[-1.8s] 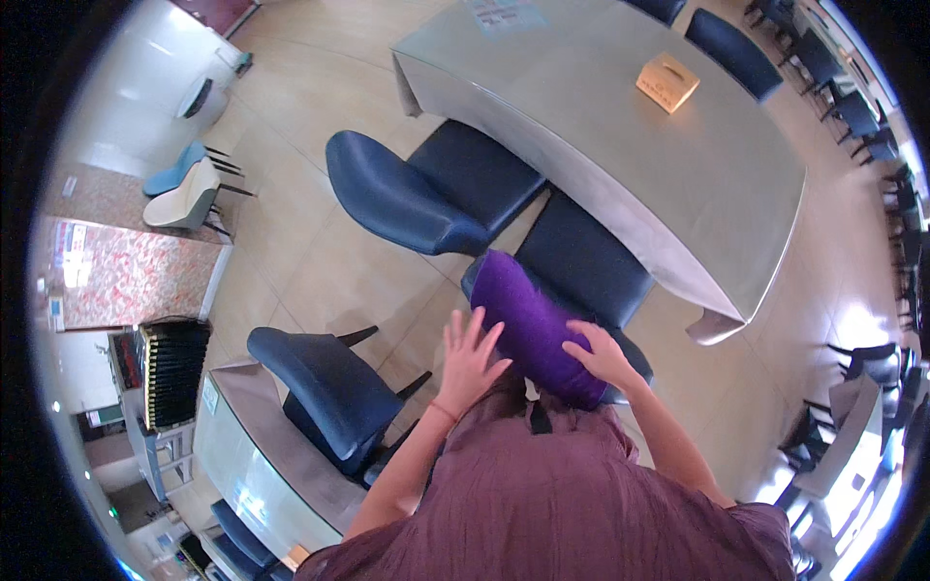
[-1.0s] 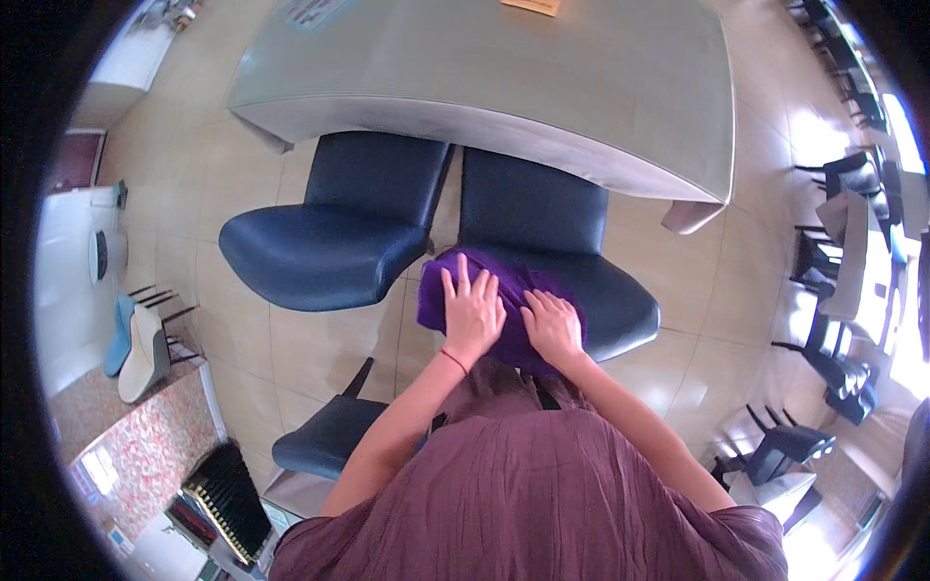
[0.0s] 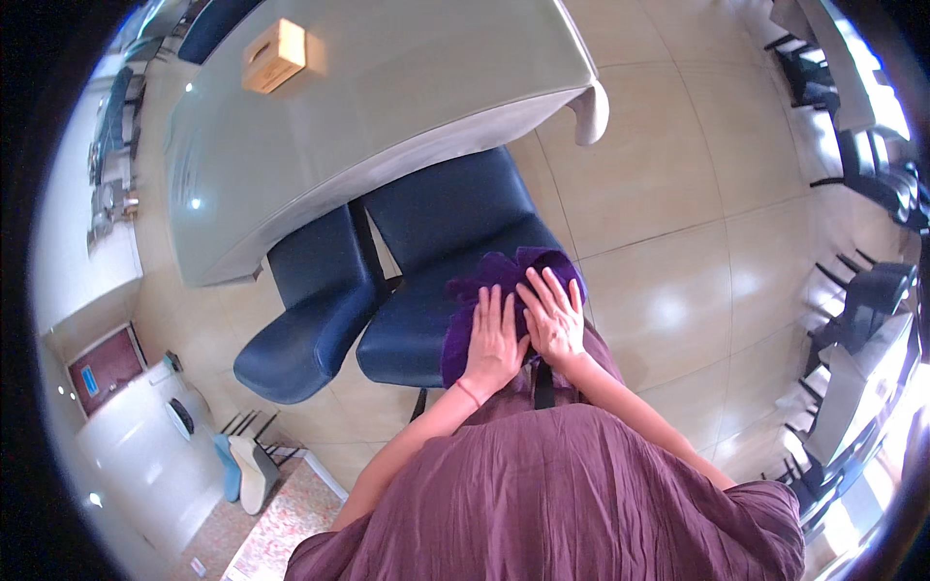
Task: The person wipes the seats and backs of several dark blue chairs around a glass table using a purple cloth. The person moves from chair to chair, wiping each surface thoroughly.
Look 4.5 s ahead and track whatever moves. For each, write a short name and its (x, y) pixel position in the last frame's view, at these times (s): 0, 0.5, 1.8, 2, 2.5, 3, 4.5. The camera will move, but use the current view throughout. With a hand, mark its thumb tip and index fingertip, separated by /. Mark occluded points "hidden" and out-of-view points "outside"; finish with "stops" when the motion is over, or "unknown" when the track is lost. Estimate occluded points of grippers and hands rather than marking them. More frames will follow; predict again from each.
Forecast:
purple cloth: (511, 302) (534, 289) (518, 240) (511, 253) (504, 275) (451, 294) (432, 298)
left hand: (528, 337)/(506, 296) (553, 241)/(558, 226) (512, 239)/(518, 232) (486, 274)/(495, 258) (498, 303)/(495, 273) (450, 317)/(439, 299) (422, 300)/(442, 295)
right hand: (528, 313)/(521, 286) (545, 242)/(538, 233) (519, 229)/(525, 226) (510, 266)/(504, 265) (502, 280)/(502, 269) (453, 322)/(457, 303) (412, 299)/(429, 285)

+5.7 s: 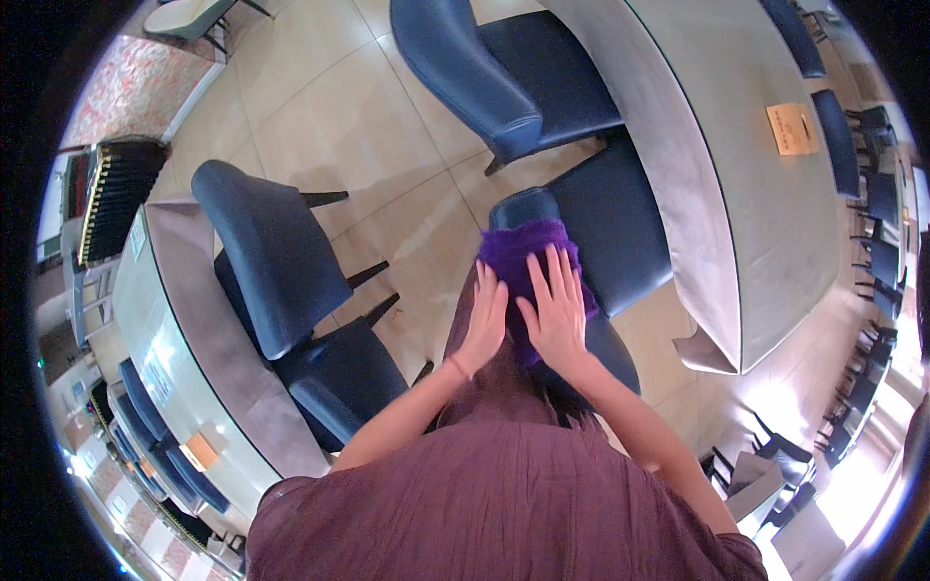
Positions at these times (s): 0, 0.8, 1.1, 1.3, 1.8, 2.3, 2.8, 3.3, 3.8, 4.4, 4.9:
purple cloth: (526, 276) (535, 292) (532, 266) (531, 233) (555, 277) (573, 349) (554, 288) (584, 355) (556, 323) (556, 286) (552, 298)
left hand: (500, 288)/(487, 262) (507, 323)/(517, 308) (503, 268)/(507, 250) (502, 221)/(511, 204) (533, 266)/(549, 258) (583, 331)/(573, 316) (517, 235)/(529, 220) (589, 349)/(614, 330) (565, 313)/(549, 296) (588, 297)/(577, 275) (581, 332)/(594, 289)
right hand: (522, 298)/(531, 254) (541, 349)/(554, 321) (534, 285)/(550, 252) (525, 243)/(521, 222) (507, 303)/(508, 298) (593, 368)/(592, 362) (532, 272)/(525, 260) (589, 370)/(584, 368) (591, 312)/(590, 292) (595, 308)/(598, 298) (600, 354)/(611, 348)

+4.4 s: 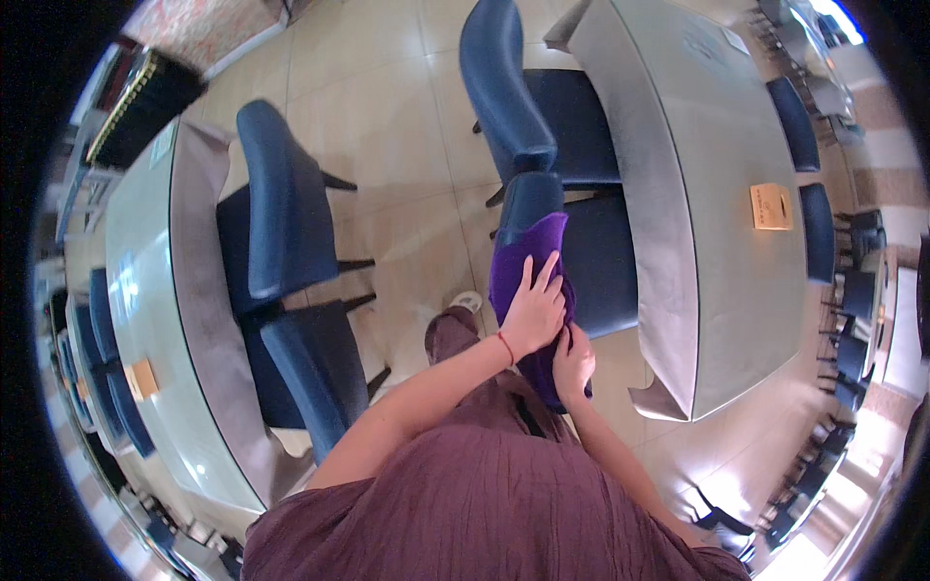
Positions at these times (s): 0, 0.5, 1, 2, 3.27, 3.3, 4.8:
purple cloth: (535, 302) (530, 310) (551, 336) (556, 283) (494, 317) (495, 317) (590, 278)
left hand: (562, 315)/(557, 295) (550, 346)/(569, 309) (536, 269)/(540, 264) (533, 220)/(535, 231) (452, 248)/(453, 256) (452, 247)/(454, 255) (587, 273)/(605, 264)
right hand: (566, 330)/(570, 323) (563, 372)/(574, 369) (590, 350)/(595, 354) (551, 340)/(555, 336) (486, 397)/(490, 389) (487, 396)/(491, 388) (586, 288)/(607, 287)

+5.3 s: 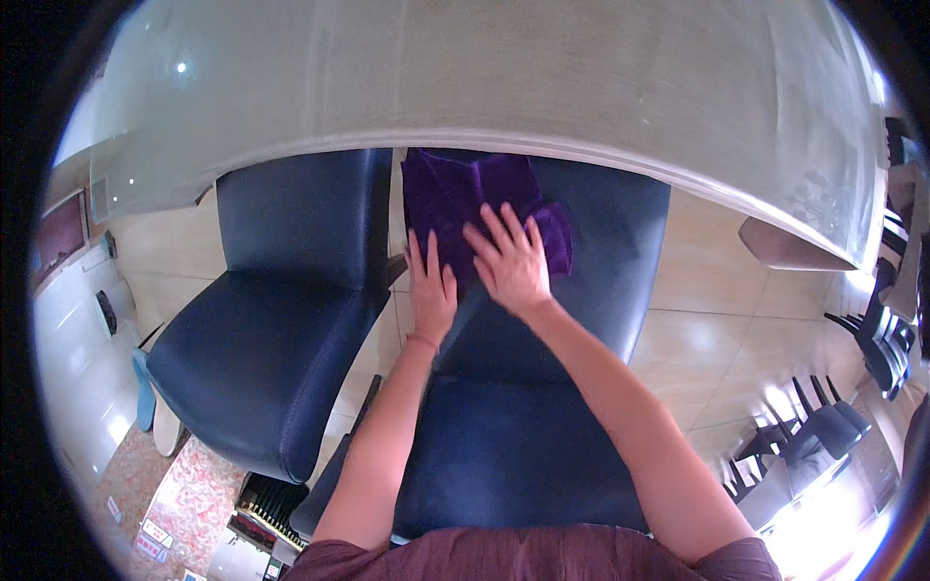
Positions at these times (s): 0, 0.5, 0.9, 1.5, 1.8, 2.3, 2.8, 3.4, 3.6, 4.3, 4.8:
purple cloth: (477, 212) (517, 269) (592, 186) (602, 285) (634, 200) (599, 336) (562, 339) (464, 216) (455, 190) (454, 341) (467, 402)
left hand: (448, 265)/(433, 232) (499, 302)/(497, 265) (594, 206)/(578, 162) (568, 342)/(574, 301) (629, 225)/(645, 183) (598, 365)/(618, 344) (501, 332)/(529, 315) (420, 230)/(411, 199) (425, 229)/(427, 200) (422, 389)/(436, 361) (446, 436)/(452, 432)
right hand: (478, 260)/(469, 227) (532, 299)/(531, 260) (621, 183)/(632, 172) (594, 311)/(613, 286) (645, 202)/(644, 188) (608, 347)/(599, 335) (553, 364)/(592, 338) (478, 245)/(463, 220) (440, 214)/(431, 192) (457, 375)/(453, 370) (507, 422)/(508, 419)

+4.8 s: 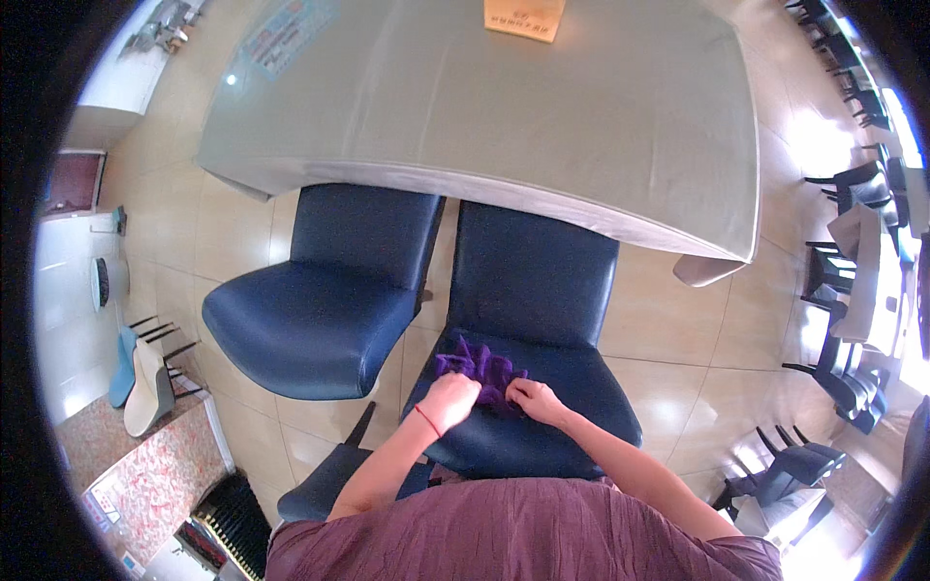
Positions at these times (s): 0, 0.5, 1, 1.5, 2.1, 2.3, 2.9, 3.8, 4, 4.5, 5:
purple cloth: (481, 373) (515, 391) (509, 444) (421, 530) (294, 440) (251, 387) (278, 331) (295, 350) (291, 349) (292, 327) (312, 355)
left hand: (464, 395)/(468, 395) (487, 417)/(508, 404) (438, 458)/(442, 459) (367, 535)/(354, 528) (260, 445)/(248, 432) (207, 368)/(186, 348) (260, 338)/(257, 333) (317, 385)/(296, 372) (298, 366)/(287, 358) (294, 325)/(308, 302) (310, 369)/(292, 357)
right hand: (509, 392)/(507, 395) (522, 432)/(533, 400) (561, 449)/(556, 432) (482, 509)/(469, 478) (326, 406)/(324, 392) (272, 331)/(275, 311) (298, 337)/(301, 305) (336, 382)/(312, 357) (312, 372)/(290, 340) (279, 359)/(256, 332) (381, 386)/(353, 362)

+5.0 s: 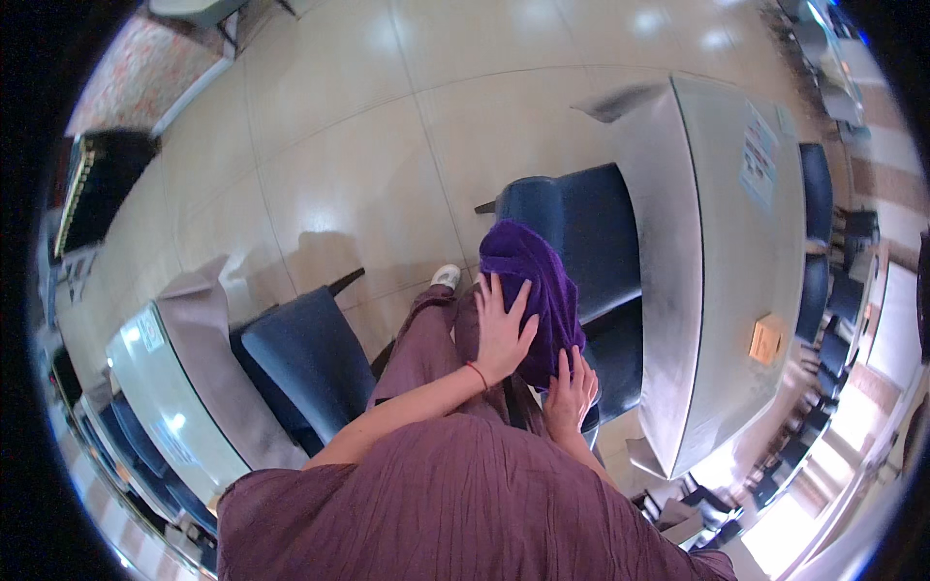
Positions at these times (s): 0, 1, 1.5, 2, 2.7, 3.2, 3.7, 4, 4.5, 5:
purple cloth: (532, 298) (556, 342) (535, 334) (530, 297) (534, 273) (523, 244) (524, 203) (523, 205) (495, 240) (531, 219)
left hand: (534, 316)/(524, 282) (548, 345)/(561, 328) (553, 337)/(561, 302) (537, 294)/(536, 281) (525, 314)/(547, 306) (528, 253)/(519, 237) (512, 214)/(517, 196) (515, 208)/(516, 205) (502, 210)/(500, 216) (533, 236)/(535, 213)
right hand: (552, 381)/(562, 352) (560, 372)/(574, 359) (560, 341)/(562, 329) (547, 301)/(546, 296) (538, 326)/(550, 321) (526, 259)/(528, 262) (515, 225)/(536, 211) (525, 210)/(538, 203) (534, 196)/(534, 205) (554, 281)/(566, 276)

